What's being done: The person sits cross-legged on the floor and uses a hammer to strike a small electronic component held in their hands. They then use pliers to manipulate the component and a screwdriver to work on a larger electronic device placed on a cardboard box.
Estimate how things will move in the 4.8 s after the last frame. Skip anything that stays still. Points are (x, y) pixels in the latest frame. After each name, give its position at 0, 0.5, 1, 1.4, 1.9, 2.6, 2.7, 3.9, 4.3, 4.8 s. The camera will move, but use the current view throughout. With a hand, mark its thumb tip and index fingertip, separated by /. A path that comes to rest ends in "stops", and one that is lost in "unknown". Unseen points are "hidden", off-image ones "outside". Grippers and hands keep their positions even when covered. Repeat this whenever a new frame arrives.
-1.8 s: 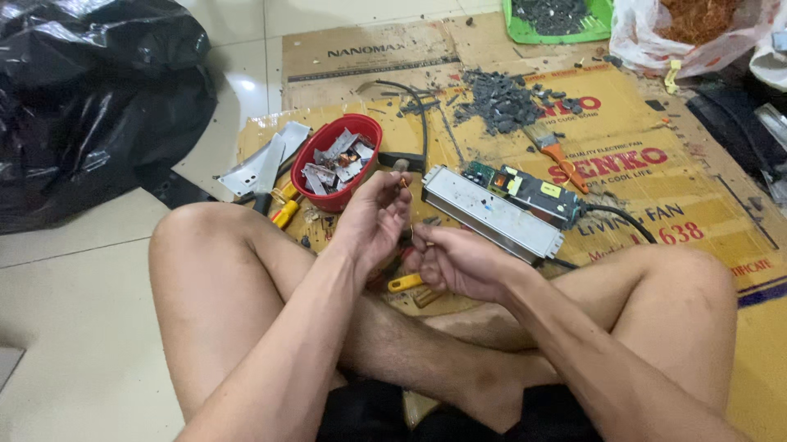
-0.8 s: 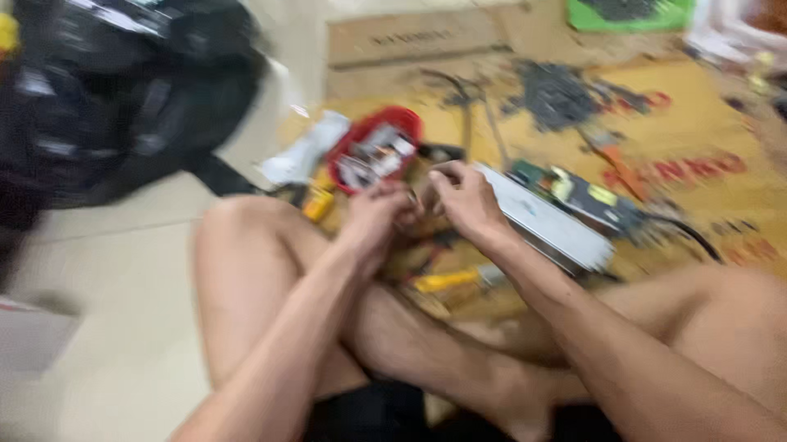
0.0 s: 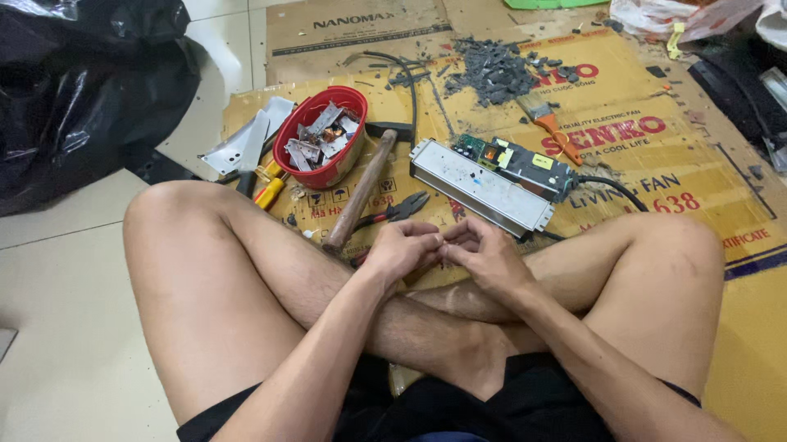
left hand: (443, 240)/(438, 229) (440, 239)/(432, 232) (436, 249)/(433, 232) (435, 244)/(434, 229) (445, 231)/(438, 225) (445, 232)/(437, 230) (438, 228)/(435, 230) (447, 240)/(439, 233) (446, 235)/(442, 234) (426, 224)/(422, 221)
right hand: (440, 250)/(443, 234) (448, 241)/(443, 241) (442, 245)/(438, 237) (450, 240)/(447, 222) (448, 243)/(454, 217) (442, 241)/(447, 245) (446, 239)/(447, 239) (446, 245)/(445, 244) (452, 239)/(448, 244) (488, 212)/(474, 212)

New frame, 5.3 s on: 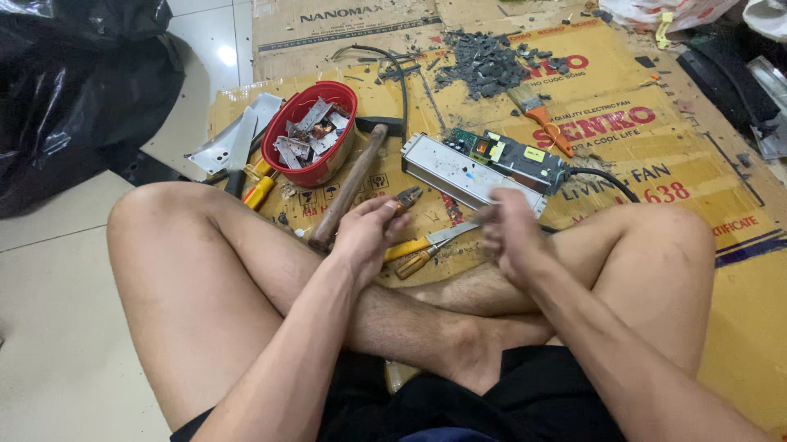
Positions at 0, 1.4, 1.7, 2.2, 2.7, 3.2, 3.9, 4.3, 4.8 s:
small copper wire coil component: (400, 209) (430, 234) (403, 224) (429, 221) (423, 226) (413, 221) (424, 219) (430, 227) (434, 231)
left hand: (394, 201)/(391, 197) (433, 224)/(431, 212) (408, 218)/(400, 211) (430, 217)/(427, 210) (422, 222)/(419, 221) (412, 218)/(412, 220) (419, 225)/(418, 222) (425, 226)/(423, 220) (434, 231)/(428, 221)
right hand: (492, 191)/(476, 215) (526, 170)/(531, 181) (445, 185)/(453, 191) (426, 227)/(420, 214) (451, 208)/(450, 212) (480, 186)/(474, 190) (435, 215)/(436, 202) (427, 240)/(427, 222) (436, 229)/(437, 225)

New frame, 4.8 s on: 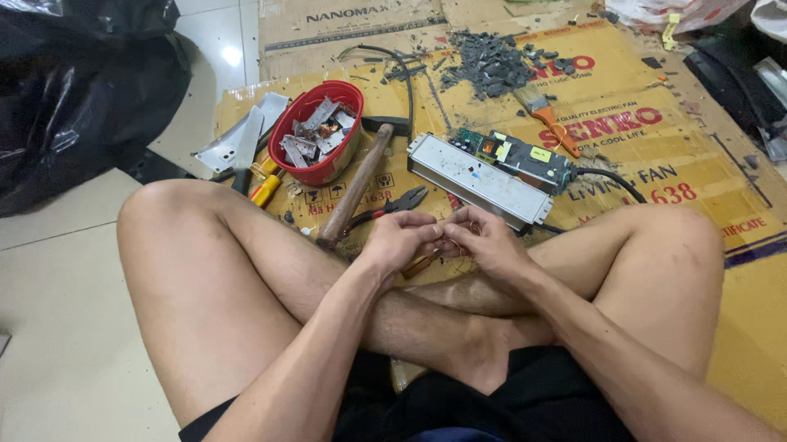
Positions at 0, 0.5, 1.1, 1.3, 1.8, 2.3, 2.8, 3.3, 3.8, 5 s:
small copper wire coil component: (441, 230) (411, 216) (439, 230) (437, 231) (437, 231) (443, 225) (436, 224) (443, 228) (430, 223) (443, 231)
left hand: (442, 230)/(435, 220) (415, 206)/(403, 200) (442, 229)/(434, 221) (441, 226)/(432, 217) (438, 227)/(434, 220) (439, 218)/(438, 219) (434, 219)/(432, 221) (443, 235)/(435, 224) (428, 218)/(425, 216) (444, 232)/(434, 234)
right hand: (444, 228)/(444, 224) (454, 220)/(456, 219) (436, 236)/(435, 223) (435, 236)/(438, 226) (440, 235)/(445, 230) (450, 220)/(451, 220) (457, 222)/(455, 214) (446, 222)/(450, 228) (445, 224)/(451, 247) (464, 213)/(456, 232)

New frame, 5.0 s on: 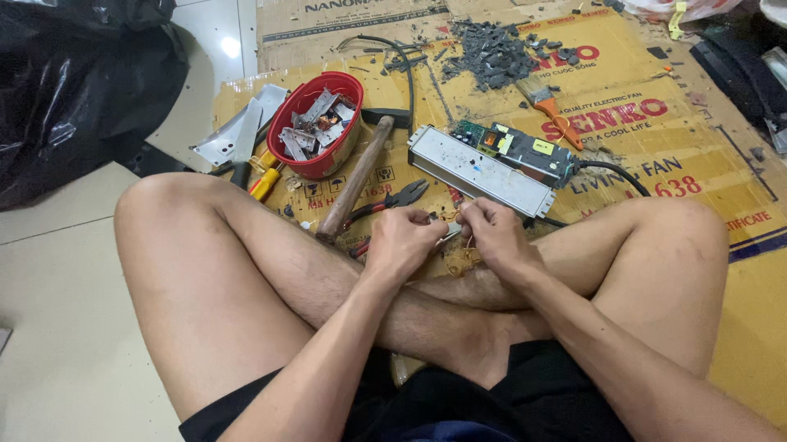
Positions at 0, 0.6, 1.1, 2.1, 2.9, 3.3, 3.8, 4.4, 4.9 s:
small copper wire coil component: (444, 225) (448, 229) (446, 227) (429, 212) (440, 221) (435, 227) (436, 217) (426, 216) (445, 222)
left hand: (445, 225)/(434, 228) (450, 233)/(444, 239) (453, 240)/(448, 237) (425, 209)/(428, 211) (442, 230)/(438, 222) (432, 221)/(434, 225) (437, 218)/(434, 218) (423, 207)/(419, 210) (445, 226)/(442, 219)
right hand: (465, 207)/(457, 226) (490, 191)/(482, 203) (442, 223)/(445, 228) (449, 224)/(449, 224) (454, 218)/(451, 223) (458, 217)/(464, 217) (447, 218)/(452, 212) (456, 211)/(451, 232) (453, 224)/(447, 221)

